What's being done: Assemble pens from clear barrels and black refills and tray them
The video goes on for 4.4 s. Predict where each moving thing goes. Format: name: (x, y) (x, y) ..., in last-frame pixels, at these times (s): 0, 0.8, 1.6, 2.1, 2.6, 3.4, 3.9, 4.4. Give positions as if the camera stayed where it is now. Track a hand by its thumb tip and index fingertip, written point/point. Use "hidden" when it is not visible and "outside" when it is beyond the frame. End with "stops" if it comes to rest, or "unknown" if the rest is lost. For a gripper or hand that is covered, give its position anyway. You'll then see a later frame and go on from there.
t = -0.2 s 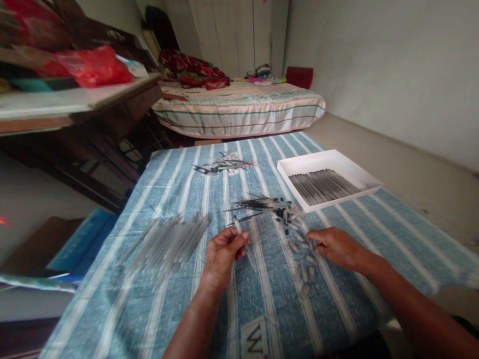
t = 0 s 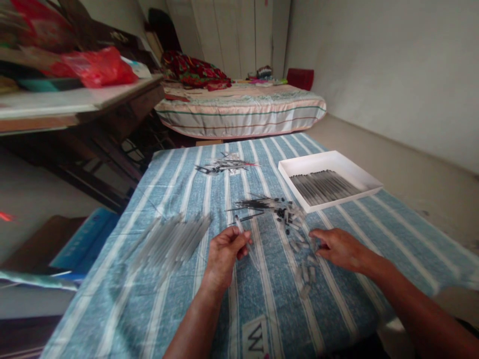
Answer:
clear pen barrel with refill: (243, 233) (243, 234) (240, 234) (241, 239) (244, 240) (240, 232) (311, 176) (314, 184)
translucent pen cap: hidden (321, 247) (287, 269) (268, 266) (263, 260) (255, 245) hidden hidden
left hand: (251, 233)/(245, 239) (251, 234)/(246, 241) (242, 229)/(242, 233) (242, 230)/(241, 234) (244, 231)/(246, 236) (246, 228)/(245, 232) (254, 229)/(253, 232) (258, 232)/(258, 238)
right hand: (319, 251)/(312, 245) (320, 253)/(323, 246) (281, 275)/(285, 280) (264, 271)/(265, 277) (262, 262)/(264, 273) (257, 251)/(259, 255) (317, 188)/(317, 191) (318, 190)/(322, 195)

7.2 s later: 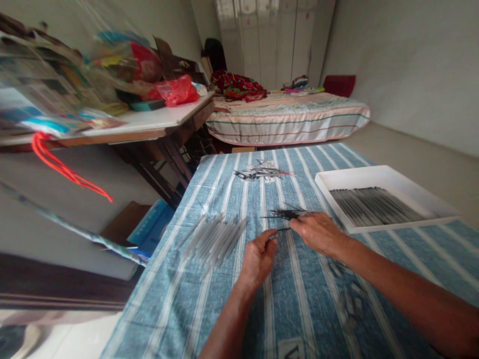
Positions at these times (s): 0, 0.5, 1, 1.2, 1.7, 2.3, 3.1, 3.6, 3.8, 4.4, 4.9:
clear pen barrel: (268, 239) (272, 245) (278, 238) (282, 240) (287, 244) (292, 252) (294, 259) (297, 259) (297, 259) (300, 260) (301, 262)
black pen refill: hidden (292, 229) (341, 233) (334, 243) (326, 246) (303, 247) (306, 257) (308, 258) hidden hidden hidden
left hand: (276, 240)/(279, 231) (286, 244)/(291, 244) (282, 239)/(286, 227) (287, 241)/(291, 232) (292, 246)/(296, 235) (300, 252)/(303, 248) (308, 262)/(311, 267) (308, 264)/(312, 269) (308, 264)/(312, 268) (310, 267)/(312, 275) (312, 269)/(313, 275)
right hand: (300, 228)/(295, 230) (296, 235)/(295, 238) (337, 234)/(336, 239) (336, 250)/(336, 255) (325, 252)/(323, 255) (306, 245)/(302, 242) (309, 259)/(308, 263) (311, 260)/(312, 263) (309, 256)/(316, 268) (310, 256)/(317, 269) (307, 257)/(322, 272)

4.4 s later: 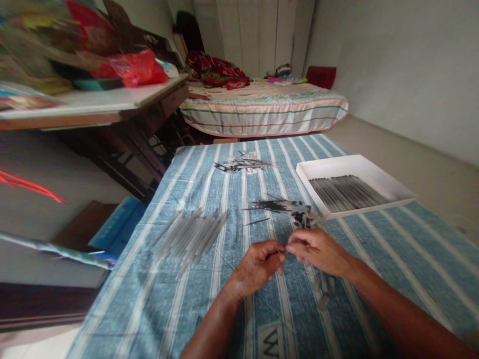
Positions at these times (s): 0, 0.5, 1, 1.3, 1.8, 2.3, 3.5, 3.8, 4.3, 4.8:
clear pen barrel: (277, 251) (279, 253) (284, 249) (287, 249) (269, 240) (262, 231) stops
left hand: (287, 257)/(289, 264) (288, 259)/(289, 265) (285, 256)/(285, 268) (287, 260)/(285, 266) (280, 243)/(271, 247) (272, 235)/(269, 234) (271, 236)/(269, 237) (271, 237)/(268, 238) (271, 237)/(269, 238) (267, 234)/(266, 237)
right hand: (286, 246)/(293, 258) (284, 248)/(299, 261) (288, 236)/(305, 249) (289, 234)/(307, 247) (324, 232)/(331, 238) (324, 245)/(328, 251) (299, 227)/(298, 226) (295, 226)/(296, 227) (298, 228)/(297, 231) (296, 237)/(296, 239)

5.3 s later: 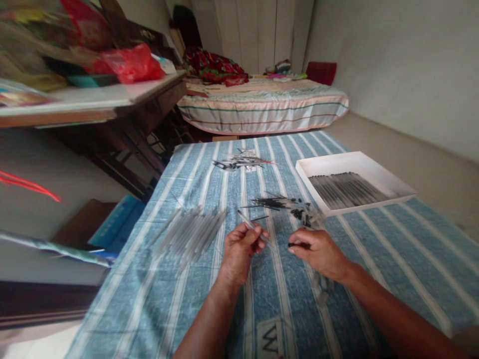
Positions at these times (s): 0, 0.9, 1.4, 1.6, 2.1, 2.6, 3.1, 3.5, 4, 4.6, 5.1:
right hand: (291, 248)/(290, 249) (288, 254)/(288, 255) (288, 257)/(289, 257) (288, 257)/(288, 257) (322, 231)/(322, 235) (329, 250)/(328, 255) (330, 262)/(331, 268) (326, 268)/(329, 275) (323, 264)/(325, 271) (319, 264)/(321, 270) (319, 265)/(322, 270)

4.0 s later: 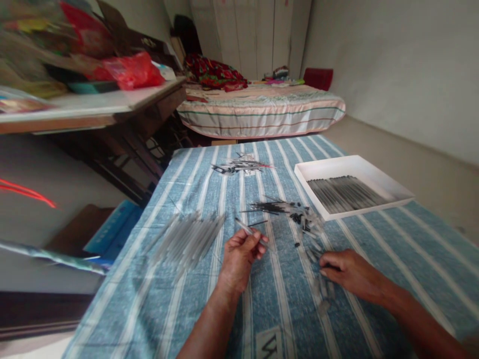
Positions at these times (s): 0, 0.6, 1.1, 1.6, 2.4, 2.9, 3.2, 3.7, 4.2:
clear pen barrel: (251, 234) (252, 235) (255, 235) (256, 236) (257, 238) (258, 238) (259, 239) stops
left hand: (262, 234)/(259, 235) (262, 235)/(260, 237) (264, 236)/(262, 239) (266, 237)/(264, 239) (268, 238)/(266, 242) stops
right hand: (324, 270)/(326, 278) (320, 270)/(322, 276) (320, 271)/(323, 276) (319, 270)/(322, 276) (317, 265)/(320, 271) (316, 260)/(317, 266) (317, 259)/(316, 265) (320, 256)/(318, 263) (319, 254)/(319, 257)

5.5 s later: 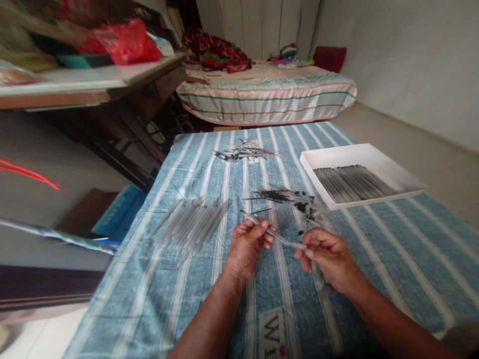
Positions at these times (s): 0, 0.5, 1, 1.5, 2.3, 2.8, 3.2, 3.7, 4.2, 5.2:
clear pen barrel: (264, 228) (268, 230) (264, 228) (258, 222) (340, 172) (340, 173) (341, 175) hidden hidden hidden
translucent pen cap: (298, 246) (293, 245) (283, 239) (272, 232) hidden hidden hidden hidden hidden hidden
left hand: (270, 223)/(267, 227) (272, 225)/(269, 227) (271, 223)/(268, 226) (270, 221)/(268, 229) (273, 218)/(274, 228) (276, 220)/(277, 231) (276, 221)/(277, 231) (267, 226)/(268, 233) (217, 222)/(218, 221) (253, 224)/(256, 220)
right hand: (304, 250)/(304, 247) (292, 249)/(294, 246) (285, 242)/(288, 252) (275, 236)/(274, 243) (343, 181)/(341, 181) (340, 184)/(343, 185) (341, 183)/(347, 188) (316, 201)/(320, 209) (272, 221)/(272, 222) (294, 201)/(288, 203)

